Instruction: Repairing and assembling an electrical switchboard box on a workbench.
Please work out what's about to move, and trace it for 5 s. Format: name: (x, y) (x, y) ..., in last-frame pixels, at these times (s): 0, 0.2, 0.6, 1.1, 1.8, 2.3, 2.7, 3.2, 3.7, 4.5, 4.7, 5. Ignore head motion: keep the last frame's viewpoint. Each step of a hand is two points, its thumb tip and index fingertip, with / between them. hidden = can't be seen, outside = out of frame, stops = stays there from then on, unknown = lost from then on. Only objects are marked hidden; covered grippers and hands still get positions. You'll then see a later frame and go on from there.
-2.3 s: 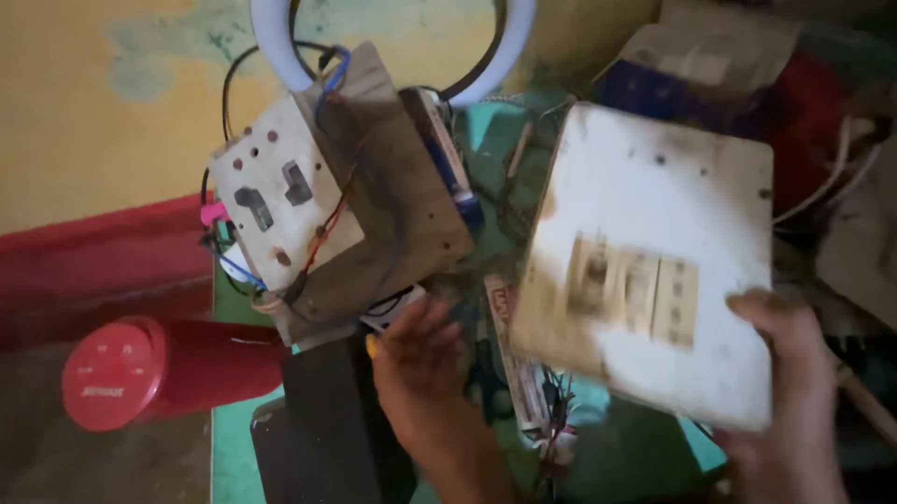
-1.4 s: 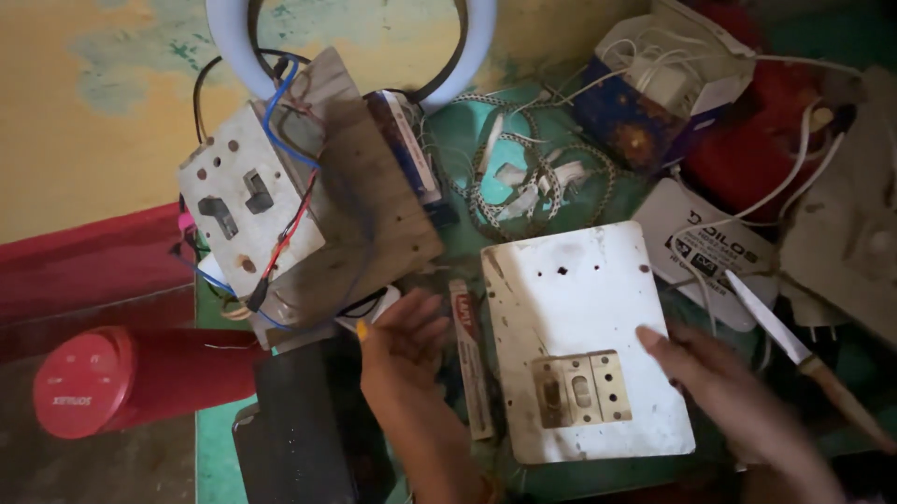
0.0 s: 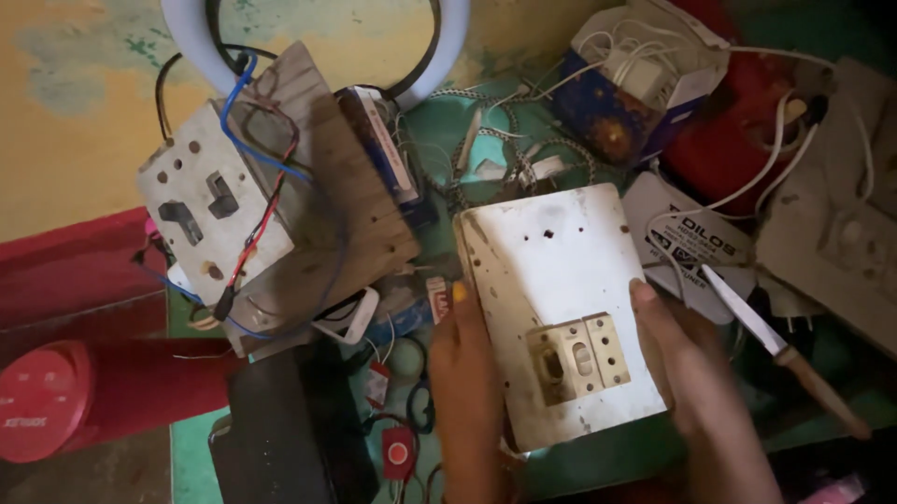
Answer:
white switchboard box with wooden back: (561, 316) (571, 320) (589, 309) (650, 283) (524, 332) (568, 313) (612, 319) (687, 264) (618, 315) (661, 306) (574, 323) (572, 305)
left hand: (460, 293)/(501, 314) (467, 289)/(501, 313) (467, 306)/(503, 315) (664, 352)/(579, 288) (465, 332)/(438, 297) (489, 325)/(486, 290) (464, 297)/(484, 267) (531, 288)/(542, 274) (506, 342)/(497, 315) (536, 321)/(523, 273) (515, 307)/(551, 275) (555, 303)/(613, 291)
right hand: (646, 289)/(627, 296) (653, 309)/(629, 312) (676, 332)/(674, 311) (642, 380)/(704, 324) (697, 337)/(684, 308) (714, 317)/(665, 295) (670, 330)/(631, 313) (625, 355)/(557, 376) (817, 350)/(719, 286) (793, 407)/(775, 320) (824, 414)/(773, 337) (642, 503)/(643, 461)

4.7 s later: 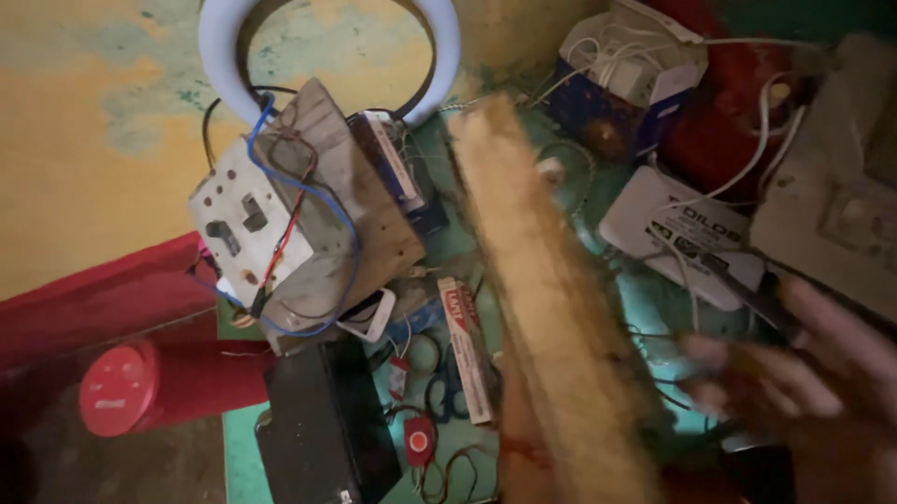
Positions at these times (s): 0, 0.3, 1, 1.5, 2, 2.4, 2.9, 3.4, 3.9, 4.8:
white switchboard box with wooden back: (554, 308) (530, 289) (536, 279) (595, 281) (593, 282) (587, 285) (591, 294) (582, 290) (592, 293) (596, 286)
knife with wooden handle: (785, 322) (785, 322) (785, 322) (785, 322) (785, 322) (785, 322) (785, 322) (785, 322) (782, 325) (786, 349)
left hand: (505, 297)/(542, 267) (541, 292)/(588, 277) (517, 291)/(573, 269) (520, 265)/(527, 256) (513, 249)/(547, 268) (486, 276)/(508, 282) (547, 284)/(524, 269) (545, 286)/(523, 269) (544, 283)/(532, 272) (554, 275)/(538, 267)
right hand: (796, 382)/(753, 314) (606, 461)/(602, 422) (608, 430)/(611, 396) (727, 341)/(750, 315) (664, 342)/(672, 354) (665, 351)/(675, 354) (696, 260)/(716, 245) (647, 219)/(659, 218) (797, 318)/(809, 309) (785, 378)/(809, 365)

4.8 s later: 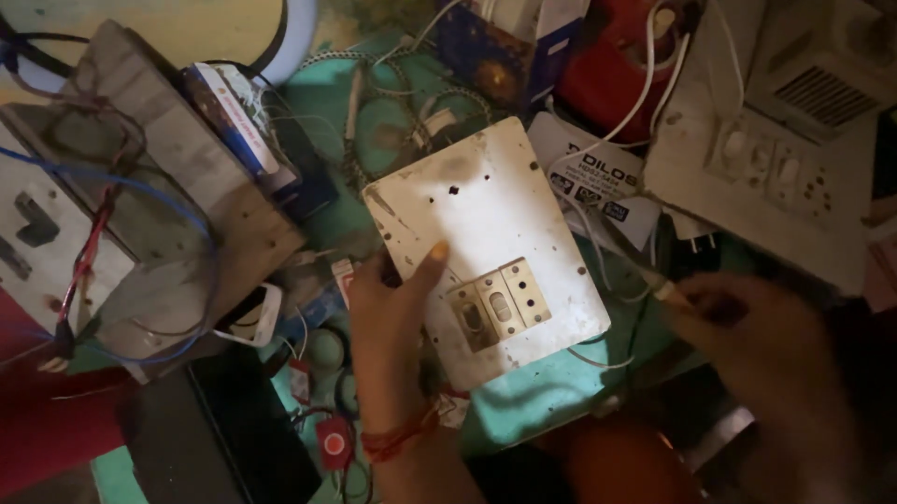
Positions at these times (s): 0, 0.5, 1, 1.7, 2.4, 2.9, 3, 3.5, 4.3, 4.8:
knife with wooden handle: (666, 287) (646, 250) (617, 225) (624, 229) stops
left hand: (438, 249)/(426, 242) (429, 250)/(415, 241) (421, 257)/(414, 246) (413, 265)/(404, 251) (416, 265)/(402, 257) (407, 264)/(399, 251) (412, 265)/(405, 256) (419, 256)/(408, 244) stops
right hand: (669, 314)/(688, 297) (652, 278)/(665, 267) (611, 252)/(628, 238) (585, 256)/(580, 271) (635, 243)/(636, 283) (560, 247)/(572, 273) (559, 249)/(569, 281) (554, 251)/(549, 272) (553, 245)/(556, 255) (553, 248)/(557, 256)

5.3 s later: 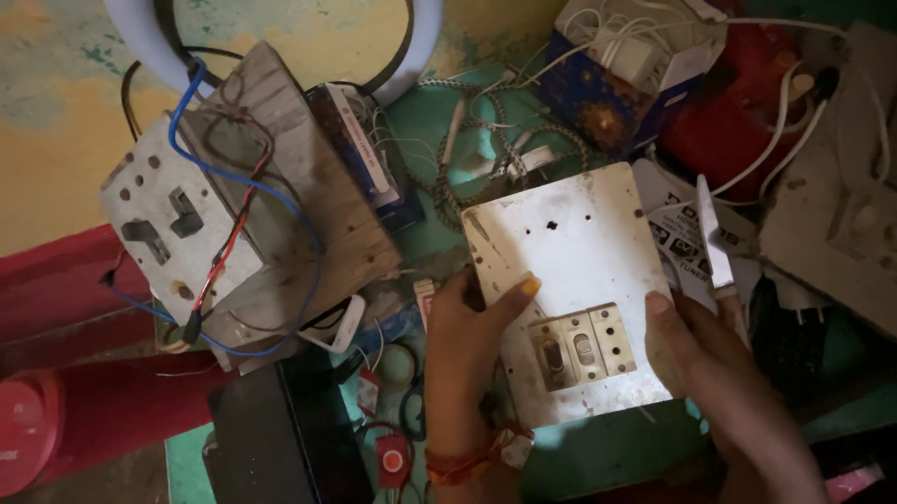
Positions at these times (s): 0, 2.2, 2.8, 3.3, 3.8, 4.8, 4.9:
white switchboard box with wooden back: (570, 295) (570, 287) (530, 251) (390, 297) (365, 282) (555, 267) (573, 256)
left hand: (529, 286)/(513, 274) (483, 321)/(467, 288) unknown
right hand: (664, 305)/(655, 306) (707, 286)/(694, 270) (699, 350)/(663, 336) (801, 415)/(793, 405) (771, 438)/(779, 427) (743, 331)/(707, 284) (726, 316)/(693, 270)

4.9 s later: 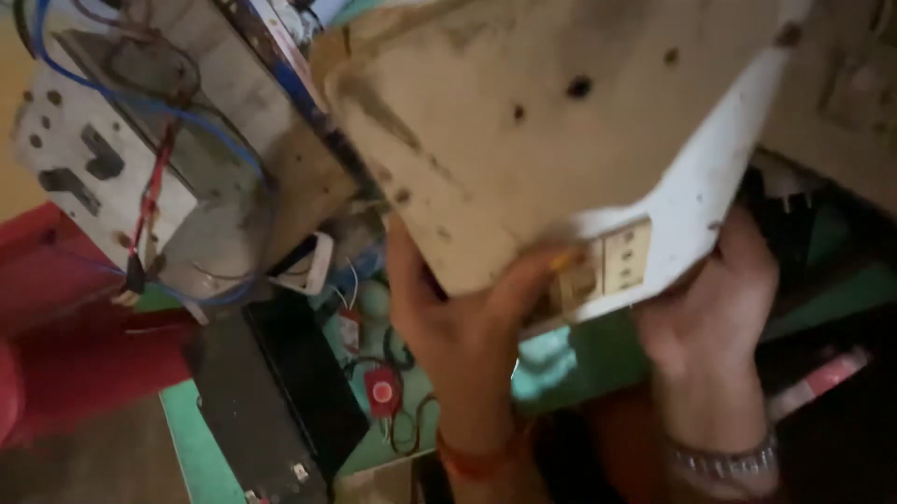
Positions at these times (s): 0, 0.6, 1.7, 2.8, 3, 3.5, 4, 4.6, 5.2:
white switchboard box with wooden back: (554, 154) (587, 222) (594, 199) stops
yellow-handled screwdriver: (482, 246) (482, 246) (482, 246) (482, 246) (482, 246) (482, 246) (482, 246) (482, 246) (442, 262)
left hand: (550, 269)/(452, 213) (372, 261)/(337, 231) (376, 236)/(420, 207) (407, 227)/(430, 204) (407, 216)/(435, 192) (401, 196)/(437, 177) (393, 216)/(435, 200) outside/(196, 379) outside/(223, 355)
right hand: (730, 209)/(691, 163) (684, 209)/(651, 223) (779, 227)/(824, 196) (774, 216)/(752, 208) (782, 214)/(747, 213) (759, 211)/(735, 208) (759, 207)/(741, 209) (550, 327)/(547, 285) (447, 292)/(450, 263)

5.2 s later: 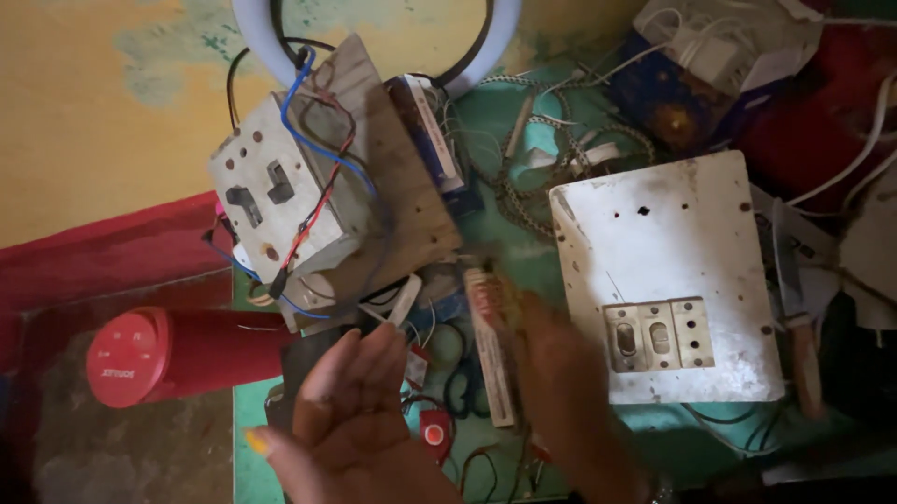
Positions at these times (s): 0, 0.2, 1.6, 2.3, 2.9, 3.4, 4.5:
white switchboard box with wooden back: (664, 280) (664, 280) (675, 304) (678, 305) (677, 306) (677, 302) (665, 296)
yellow-handled screwdriver: (516, 308) (520, 313) outside outside (892, 241) (869, 244) outside
left hand: (256, 437)/(352, 347) (285, 409)/(373, 333) (633, 252)/(588, 270) (631, 255)/(583, 277) (634, 265)/(585, 267) (632, 263)/(586, 267) (627, 260)/(580, 253)
right hand: (517, 335)/(524, 310) (523, 344)/(539, 309) (879, 300)/(896, 304) outside (866, 251)/outside (882, 247)/outside outside

